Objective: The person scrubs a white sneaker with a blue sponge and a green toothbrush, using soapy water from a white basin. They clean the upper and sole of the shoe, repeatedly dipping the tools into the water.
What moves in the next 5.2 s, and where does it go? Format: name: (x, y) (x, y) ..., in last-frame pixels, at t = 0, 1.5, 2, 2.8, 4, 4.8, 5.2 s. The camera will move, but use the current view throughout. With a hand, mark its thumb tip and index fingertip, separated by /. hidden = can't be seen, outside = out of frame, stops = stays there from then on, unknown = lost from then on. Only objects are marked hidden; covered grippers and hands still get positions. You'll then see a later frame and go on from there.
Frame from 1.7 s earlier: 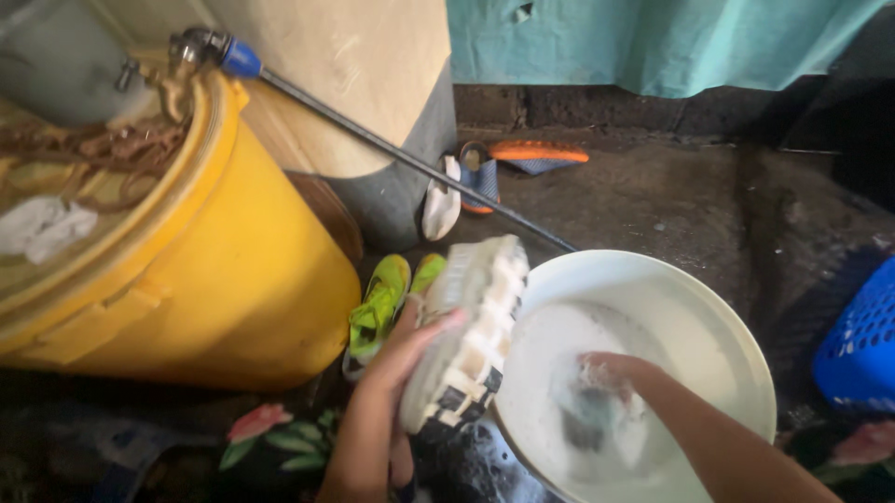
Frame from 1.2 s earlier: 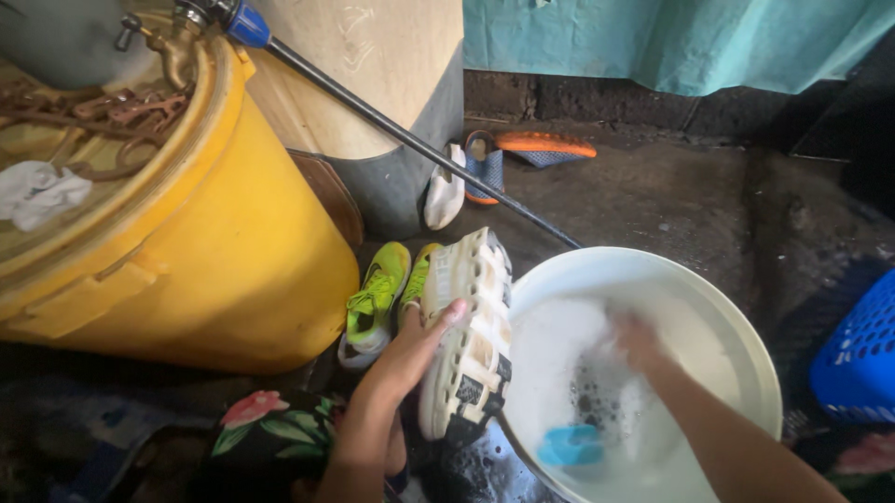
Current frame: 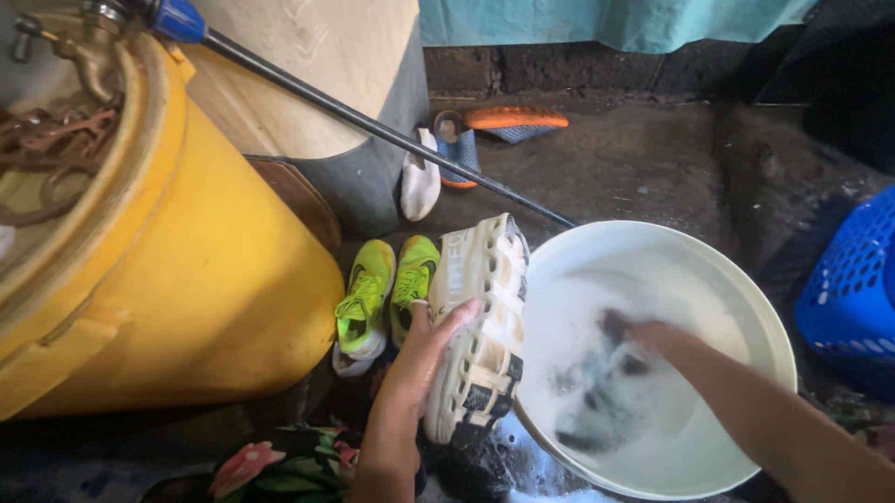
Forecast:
green toothbrush: hidden (609, 315) (547, 342) (513, 290) (511, 321) (518, 363) (532, 419)
left hand: (470, 307)/(448, 290) (459, 292)/(432, 289) (466, 293)/(418, 297) (469, 264)/(441, 252) (466, 262)/(439, 245) stops
right hand: (622, 355)/(613, 348) (620, 286)/(588, 273) (537, 351)/(532, 298) (529, 344)/(531, 299) (527, 381)/(525, 322) (538, 414)/(534, 352) (553, 460)/(554, 387)

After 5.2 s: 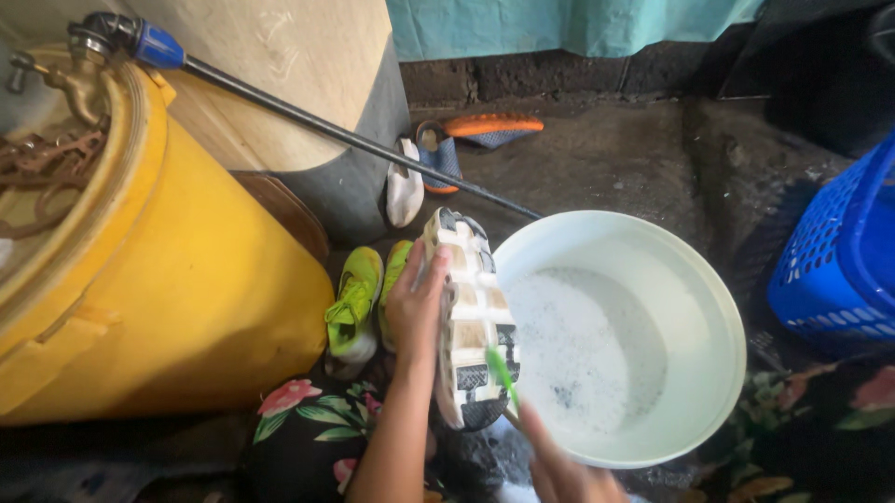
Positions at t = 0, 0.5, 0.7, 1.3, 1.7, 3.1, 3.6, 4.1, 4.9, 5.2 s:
white sneaker with black tread patches: (468, 319) (467, 316) (467, 315) (451, 306) (447, 307) (442, 305) (441, 305) (446, 306) stops
green toothbrush: (513, 395) (508, 345) (553, 374) (530, 367) (514, 363) (478, 312) (475, 295) (553, 365) (533, 340) (533, 346)
left hand: (444, 254)/(420, 245) (439, 252)/(417, 245) (427, 253)/(409, 243) (399, 253)/(383, 251) stops
right hand: (535, 432)/(532, 365) (520, 393)/(522, 327) (583, 388)/(570, 339) (574, 358)/(557, 336) (541, 384)/(527, 339) (513, 359)/(498, 326) (507, 346)/(494, 313) (593, 370)/(580, 365) (540, 332)/(540, 342) (535, 333)/(536, 344)

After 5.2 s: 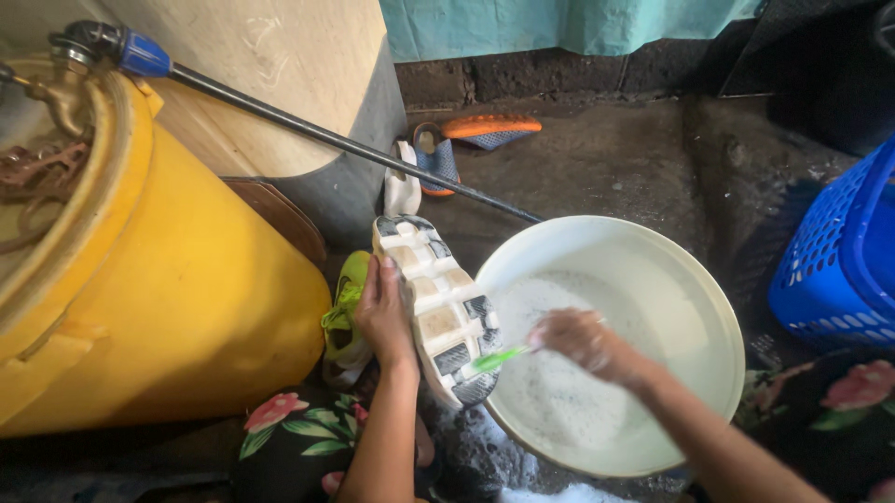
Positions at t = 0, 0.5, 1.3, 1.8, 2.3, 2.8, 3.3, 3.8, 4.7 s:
green toothbrush: (526, 349) (502, 353) (583, 339) (508, 347) (512, 351) (500, 363) (594, 211) (567, 361) (659, 230)
right hand: (527, 336)/(529, 347) (519, 344)/(518, 352) (599, 337)/(587, 328) (506, 346)/(516, 348) (509, 343)/(519, 343) (512, 347)/(516, 348) (607, 261)/(596, 245) (573, 385)/(573, 378) (661, 245)/(629, 238)

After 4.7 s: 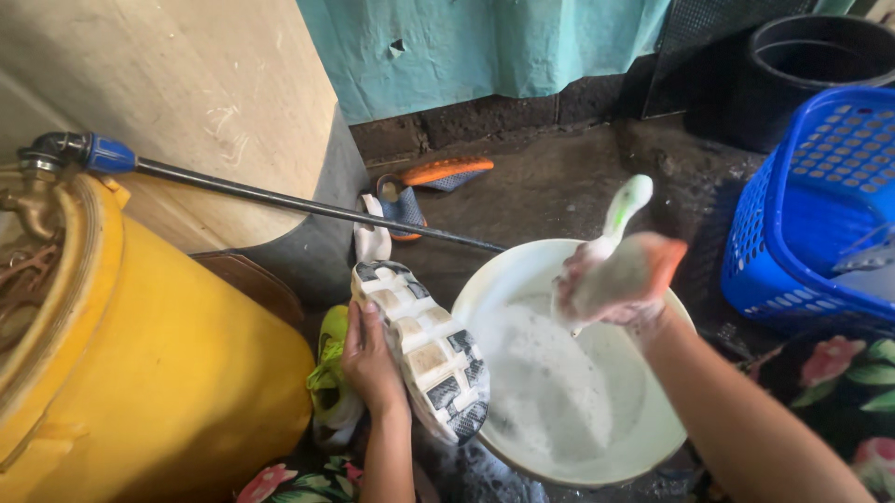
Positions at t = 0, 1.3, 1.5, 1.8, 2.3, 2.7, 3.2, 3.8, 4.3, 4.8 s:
green toothbrush: (606, 249) (595, 231) (592, 221) (555, 280) (521, 333) (484, 366) (475, 377) (493, 364) (497, 359) (502, 354)
blue sponge: hidden (588, 227) (591, 219) (528, 316) hidden hidden hidden hidden hidden hidden
orange soap bar: (636, 271) hidden hidden (564, 405) hidden hidden hidden hidden hidden hidden
right hand: (609, 262)/(581, 259) (601, 235)/(557, 220) (596, 218)/(563, 199) (553, 316)/(539, 308) (543, 346)/(529, 331) (516, 360)/(497, 356) (513, 342)/(497, 363) (510, 360)/(504, 355) (554, 367)/(553, 360) (575, 381)/(569, 375)

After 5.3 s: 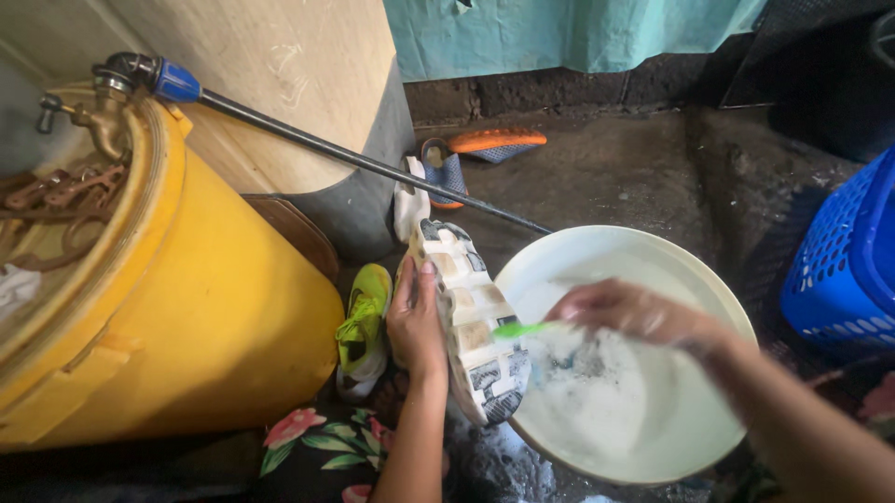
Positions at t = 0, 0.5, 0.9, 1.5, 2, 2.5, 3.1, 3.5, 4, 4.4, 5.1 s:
green toothbrush: (548, 326) (506, 360) (522, 352) (540, 331) (507, 351) (547, 339) (521, 350) (527, 376) (531, 386) (516, 359) (548, 342)
right hand: (567, 321)/(552, 325) (530, 352)/(533, 355) (540, 344)/(544, 350) (541, 328)/(541, 332) (532, 336)/(525, 342) (549, 338)/(548, 340) (538, 337)/(535, 340) (553, 396)/(535, 374) (547, 402)/(527, 371) (542, 394)/(526, 363) (584, 344)/(547, 348)

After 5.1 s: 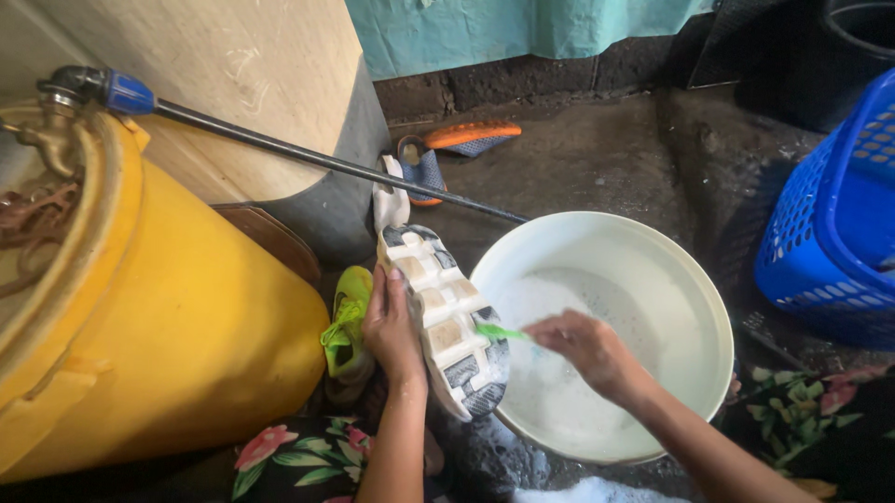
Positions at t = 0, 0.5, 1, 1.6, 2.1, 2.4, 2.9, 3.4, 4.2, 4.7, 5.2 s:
green toothbrush: (527, 337) (498, 354) (529, 334) (535, 330) (550, 334) (558, 337) (473, 317) (475, 320) (487, 309) (528, 292) (567, 304)
right hand: (561, 337)/(527, 343) (542, 333)/(505, 346) (538, 330)/(546, 336) (538, 330)/(540, 331) (570, 345)/(572, 343) (564, 332)/(561, 332) (507, 362)/(505, 355) (520, 362)/(507, 351) (524, 303)/(510, 288) (547, 274)/(525, 283) (578, 308)/(587, 301)

